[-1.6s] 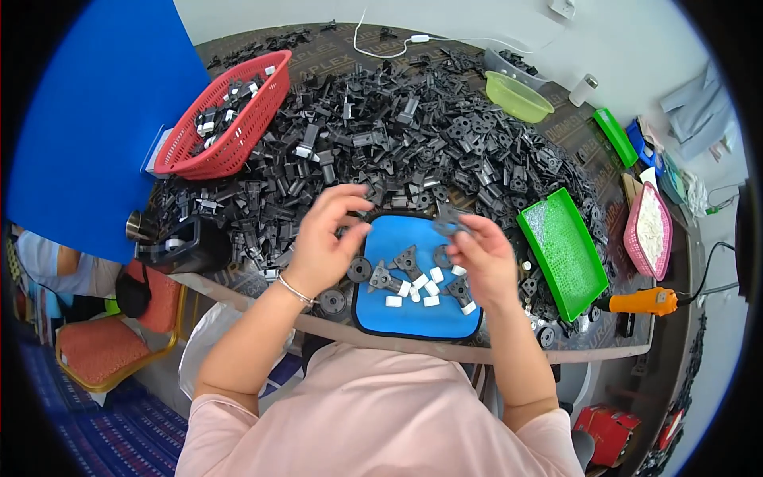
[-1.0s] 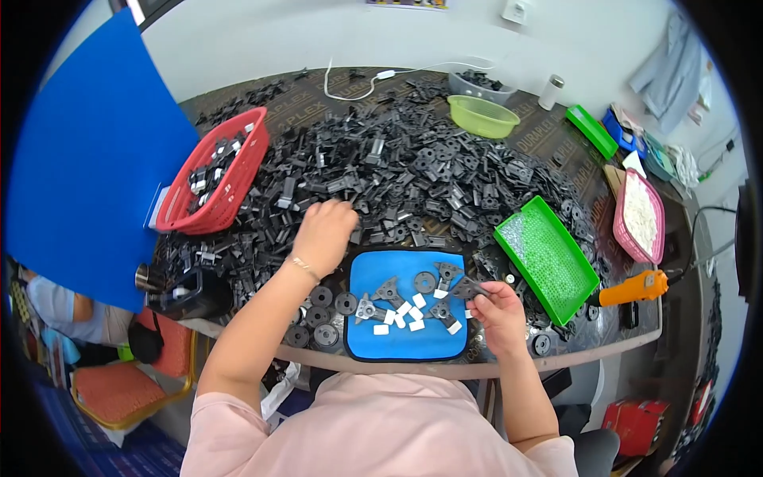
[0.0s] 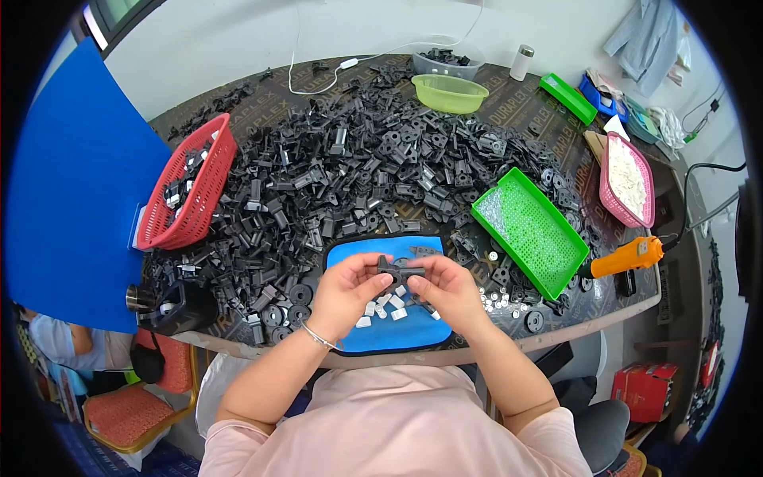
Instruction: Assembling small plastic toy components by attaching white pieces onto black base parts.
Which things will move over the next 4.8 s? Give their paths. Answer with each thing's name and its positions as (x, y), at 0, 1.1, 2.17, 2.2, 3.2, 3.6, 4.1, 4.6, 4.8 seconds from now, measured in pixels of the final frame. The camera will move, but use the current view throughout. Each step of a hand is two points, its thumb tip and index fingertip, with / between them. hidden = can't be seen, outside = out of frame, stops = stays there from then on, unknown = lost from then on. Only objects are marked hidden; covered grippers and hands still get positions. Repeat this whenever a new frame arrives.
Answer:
black triangular plate with holes: (399, 274) (324, 259) hidden hidden (353, 250) stops
black plastic base part: (396, 266) (324, 255) hidden hidden (358, 252) stops
black triangular plate with holes: hidden hidden hidden hidden (398, 208) (420, 225) (371, 271) stops
black plastic base part: hidden hidden hidden hidden hidden hidden (350, 251) (365, 268) (372, 264)
left hand: (389, 277)/(390, 258) (320, 263)/(317, 245) (366, 261)/(372, 252) (366, 258)/(372, 250) (311, 257)/(312, 246) (316, 229)/(314, 217) (349, 246)/(352, 240) (349, 253)/(365, 253) (364, 272)/(367, 253)
right hand: (407, 281)/(411, 264) (402, 293)/(401, 290) (401, 251)/(399, 235) (404, 248)/(401, 233) (392, 218)/(403, 207) (414, 239)/(423, 222) (384, 285)/(382, 260) (383, 284)/(381, 261) (386, 282)/(388, 259)

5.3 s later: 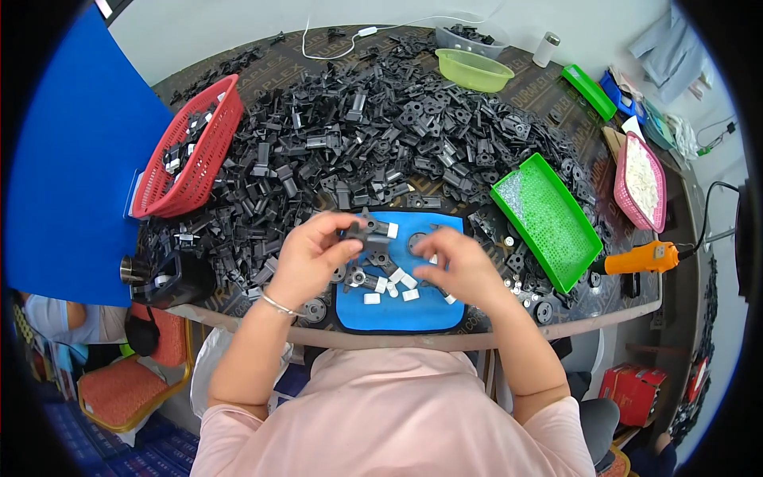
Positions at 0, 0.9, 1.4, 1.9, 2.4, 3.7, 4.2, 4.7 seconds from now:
black triangular plate with holes: (364, 236) hidden hidden (396, 251) (416, 234) stops
black plastic base part: (366, 240) hidden hidden hidden (417, 240) stops
black round disc: (418, 243) (418, 243) (418, 243) (426, 237) (480, 282) hidden (472, 303) (472, 303)
small white cap: (410, 295) (410, 295) (410, 295) (410, 295) (410, 295) (430, 293) (418, 300) (418, 300)
left hand: (358, 249)/(364, 227) (388, 315)/(395, 301) (395, 322)/(402, 306) (396, 261)/(401, 242) (394, 253)/(395, 241) unknown
right hand: (415, 271)/(421, 250) (401, 315)/(403, 303) (414, 308)/(411, 298) (431, 252)/(434, 221) (478, 300)/(478, 268) (430, 298)/(433, 292) (398, 180)/(406, 156) (388, 172)/(386, 157)

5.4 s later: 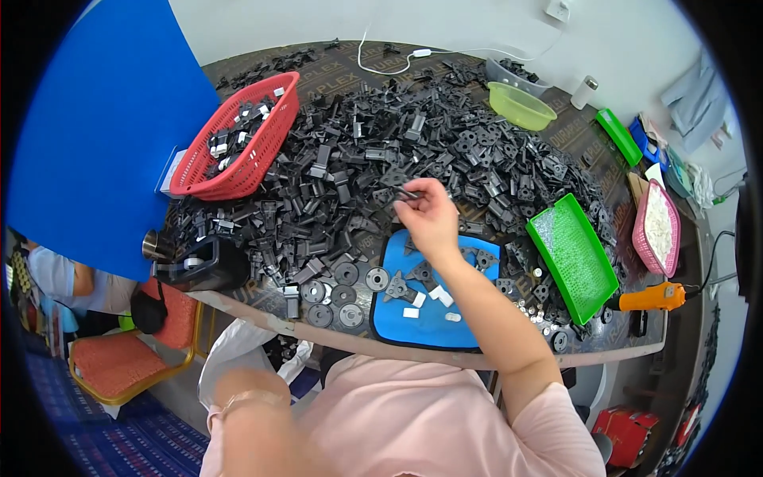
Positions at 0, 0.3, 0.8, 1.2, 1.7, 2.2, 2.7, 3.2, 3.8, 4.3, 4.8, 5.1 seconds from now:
black triangular plate with holes: (401, 188) (418, 232) (429, 304) (434, 306) (415, 316) (435, 322) (449, 321) (441, 321) (431, 321) (440, 315) stops
black plastic base part: (408, 197) (400, 269) (422, 292) (430, 298) (414, 311) (436, 321) hidden hidden (436, 327) (442, 318) stops
black plastic base part: hidden hidden hidden hidden hidden hidden hidden hidden hidden hidden (378, 220) (420, 266)
small white cap: (453, 317) hidden hidden hidden hidden hidden hidden hidden (446, 334) (450, 328) stops
small white cap: (446, 299) (446, 299) (446, 299) (446, 299) (446, 299) (446, 299) (446, 299) (446, 299) (465, 307) (466, 323) stops
left hand: outside (386, 281)/(393, 258) (404, 277)/(433, 278) (424, 306)/(432, 290) (404, 319)/(412, 301) (425, 329)/(437, 311) (440, 326)/(448, 315) (444, 336)/(452, 324) (430, 324)/(423, 306) (370, 222)/(370, 215) (376, 221)/(377, 204) (428, 281)/(422, 258)
right hand: (394, 203)/(404, 186) (422, 259)/(437, 237) (448, 308)/(450, 290) (452, 310)/(455, 298) (437, 319)/(440, 298) (444, 331)/(446, 319) (449, 329)/(453, 319) (466, 312)/(465, 301) (468, 317)/(468, 301) (491, 322)/(497, 307) (512, 318)/(520, 303) (518, 281)/(524, 270)

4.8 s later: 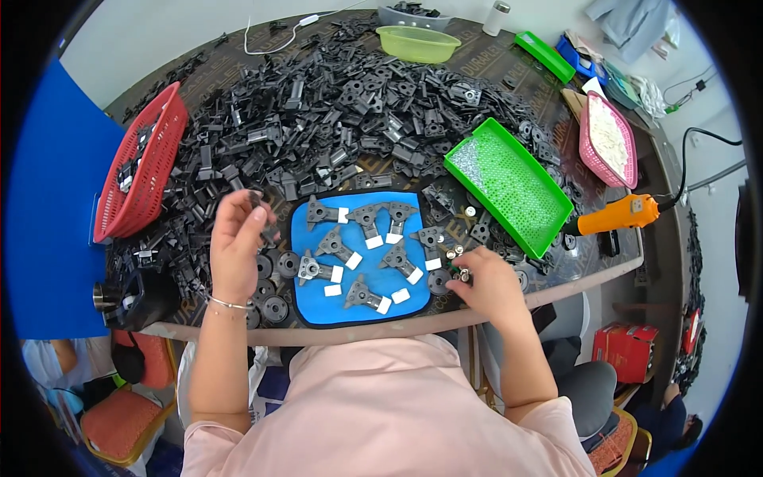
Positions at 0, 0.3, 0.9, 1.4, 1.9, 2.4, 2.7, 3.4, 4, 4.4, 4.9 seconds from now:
black plastic base part: (262, 212) (316, 251) (328, 277) (338, 277) (360, 264) (356, 270) (362, 268) (352, 266) (350, 268) (367, 290) (379, 294)
black triangular plate with holes: hidden hidden hidden hidden (406, 219) (362, 277) (367, 276) (351, 270) (346, 270) (364, 291) (375, 295)
left hand: (259, 215)/(258, 196) (330, 267)/(317, 241) (321, 276)/(311, 252) (321, 282)/(321, 247) (345, 276)/(351, 244) (333, 266)/(358, 249) (352, 280)/(361, 256) (343, 277)/(348, 254) (348, 275)/(349, 252) (369, 297)/(375, 277) (381, 304)/(388, 282)
right hand: (456, 280)/(461, 262) (454, 236)/(458, 223) (441, 211)/(441, 200) (443, 197)/(454, 194) (425, 219)/(426, 200) (384, 271)/(390, 258) (380, 270)/(389, 251) (449, 224)/(451, 209) (463, 260)/(459, 251) (407, 307)/(400, 293) (409, 296)/(401, 283)

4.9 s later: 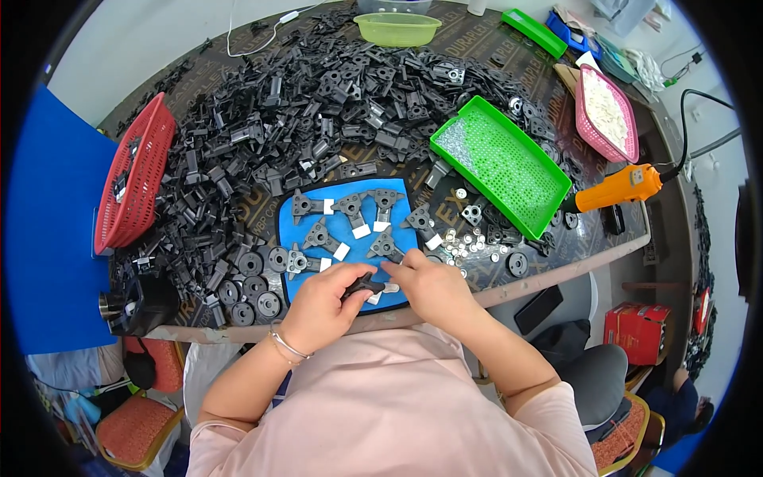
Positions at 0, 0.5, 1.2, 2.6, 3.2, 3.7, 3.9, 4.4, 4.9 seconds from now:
black plastic base part: (365, 285) (370, 275) (376, 263) (382, 272) (382, 272) (382, 272) (382, 272) (382, 272) hidden
black triangular plate with holes: (361, 286) (366, 275) (373, 261) (376, 269) (376, 269) (376, 269) (376, 269) (376, 269) hidden
black triangular plate with holes: hidden hidden hidden hidden (283, 190) (283, 161) (299, 168) hidden hidden
black plastic base part: hidden hidden hidden hidden hidden hidden hidden (231, 164) (297, 244)
left hand: (367, 295)/(372, 272) (385, 296)/(396, 282) (379, 271)/(369, 255) (256, 291)/(250, 278) (258, 245)/(254, 224) (228, 189)/(221, 177) (239, 183)/(227, 169) (234, 186)/(220, 198) (291, 252)/(288, 220)
right hand: (399, 286)/(391, 273) (406, 292)/(401, 276) (400, 276)/(401, 257) (356, 316)/(362, 297) (297, 192)/(289, 183) (295, 158)/(296, 148) (308, 163)/(311, 156) (285, 165)/(294, 141) (296, 259)/(256, 206)

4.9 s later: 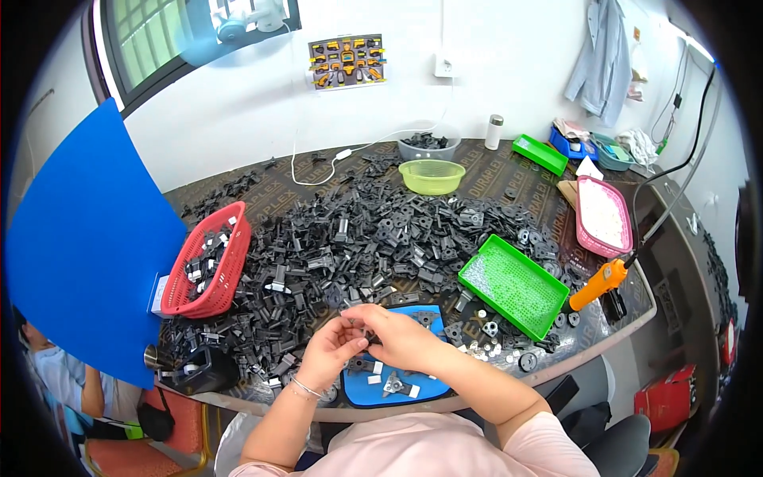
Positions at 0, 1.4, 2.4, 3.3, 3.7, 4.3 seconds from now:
black triangular plate with holes: hidden (393, 340) (389, 349) (342, 388) (361, 379) (358, 374)
black plastic base part: (368, 336) (391, 333) (387, 344) (344, 385) (363, 379) (361, 377)
left hand: (363, 341)/(361, 321) (381, 344)/(379, 328) (378, 355)/(374, 337) (348, 392)/(346, 374) (360, 389)/(362, 379) (360, 383)/(357, 370)
right hand: (366, 345)/(347, 309) (406, 341)/(403, 329) (403, 353)/(400, 339) (368, 377)/(365, 376) (396, 360)/(390, 355) (458, 373)/(455, 360)

